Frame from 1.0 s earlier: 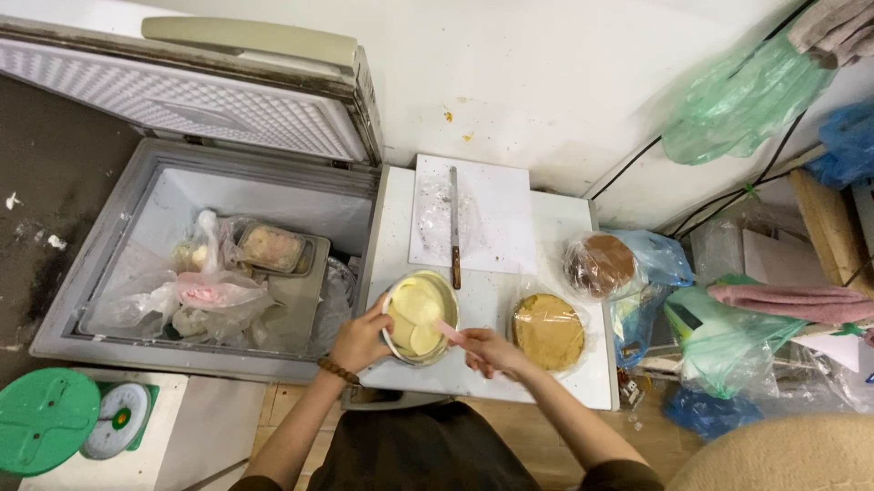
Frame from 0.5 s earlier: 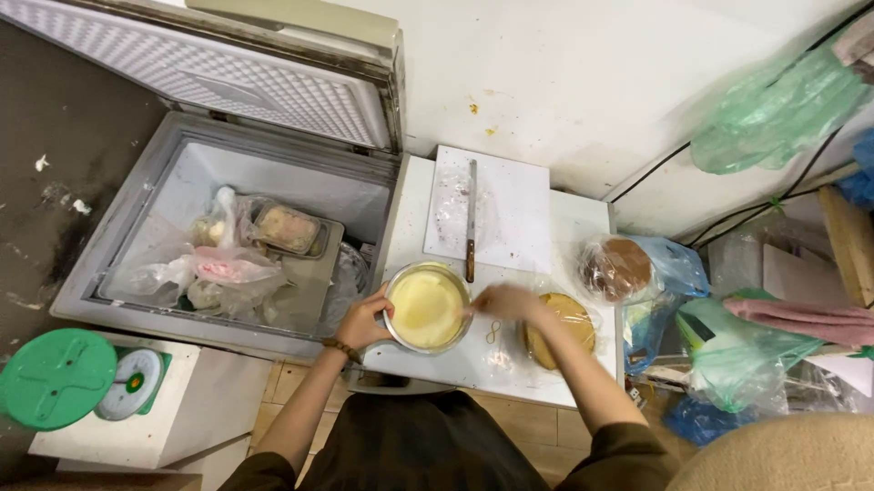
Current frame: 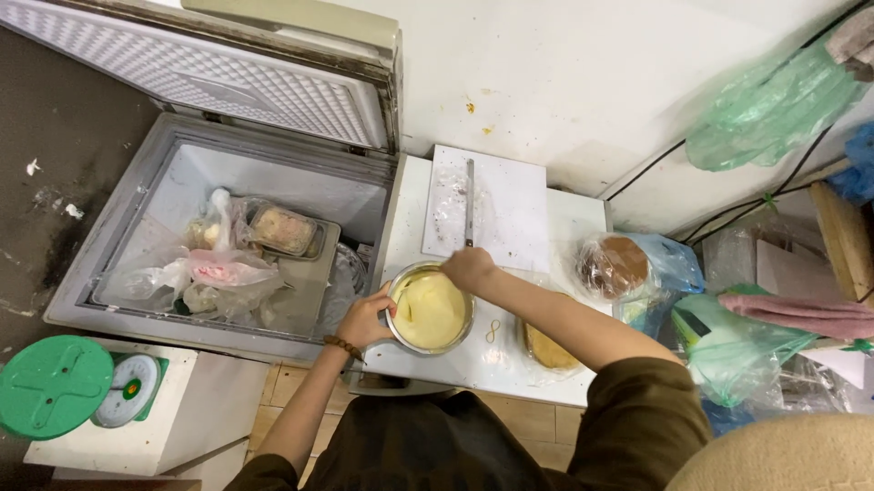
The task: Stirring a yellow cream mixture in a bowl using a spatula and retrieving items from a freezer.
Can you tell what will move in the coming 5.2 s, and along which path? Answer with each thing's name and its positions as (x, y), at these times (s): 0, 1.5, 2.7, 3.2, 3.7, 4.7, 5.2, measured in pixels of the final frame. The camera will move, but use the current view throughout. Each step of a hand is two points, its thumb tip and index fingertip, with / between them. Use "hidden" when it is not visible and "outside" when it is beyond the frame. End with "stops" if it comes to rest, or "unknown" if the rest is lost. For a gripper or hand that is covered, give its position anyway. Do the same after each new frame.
metal bowl of yellow cream: (430, 310) (435, 308) (443, 303) (428, 298) (428, 299) (458, 313) (440, 318)
pink-handled spatula: (440, 269) (451, 302) (453, 318) (455, 318) (492, 327) (488, 334) (474, 320)
left hand: (399, 334)/(392, 315) (409, 342)/(399, 323) (421, 337)/(408, 298) (405, 348)/(391, 300) (407, 349)/(390, 301) (438, 345)/(427, 321) (425, 353)/(406, 330)
right hand: (457, 275)/(458, 276) (463, 306)/(463, 307) (470, 341)/(449, 336) (479, 354)/(471, 330) (529, 363)/(516, 338) (522, 344)/(522, 353) (510, 344)/(499, 331)

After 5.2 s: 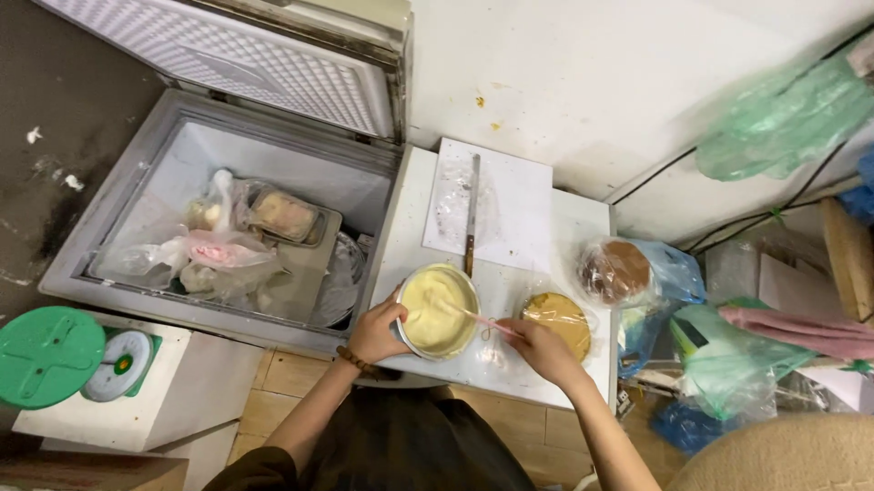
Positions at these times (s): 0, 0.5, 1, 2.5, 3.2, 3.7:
metal bowl of yellow cream: (437, 311) (434, 294) (421, 275) (449, 303) (496, 377) (497, 422)
pink-handled spatula: (471, 315) (456, 283) (427, 328) (473, 315) (535, 395) (535, 420)
left hand: (420, 345)/(402, 321) (410, 331)/(389, 304) (409, 308)/(388, 303) (433, 343)/(407, 323) (471, 420)/(451, 397) (478, 467)/(457, 456)
right hand: (506, 341)/(495, 327) (490, 300)/(474, 284) (444, 327)/(435, 346) (501, 330)/(482, 311) (572, 409)/(553, 403) (571, 424)/(559, 414)

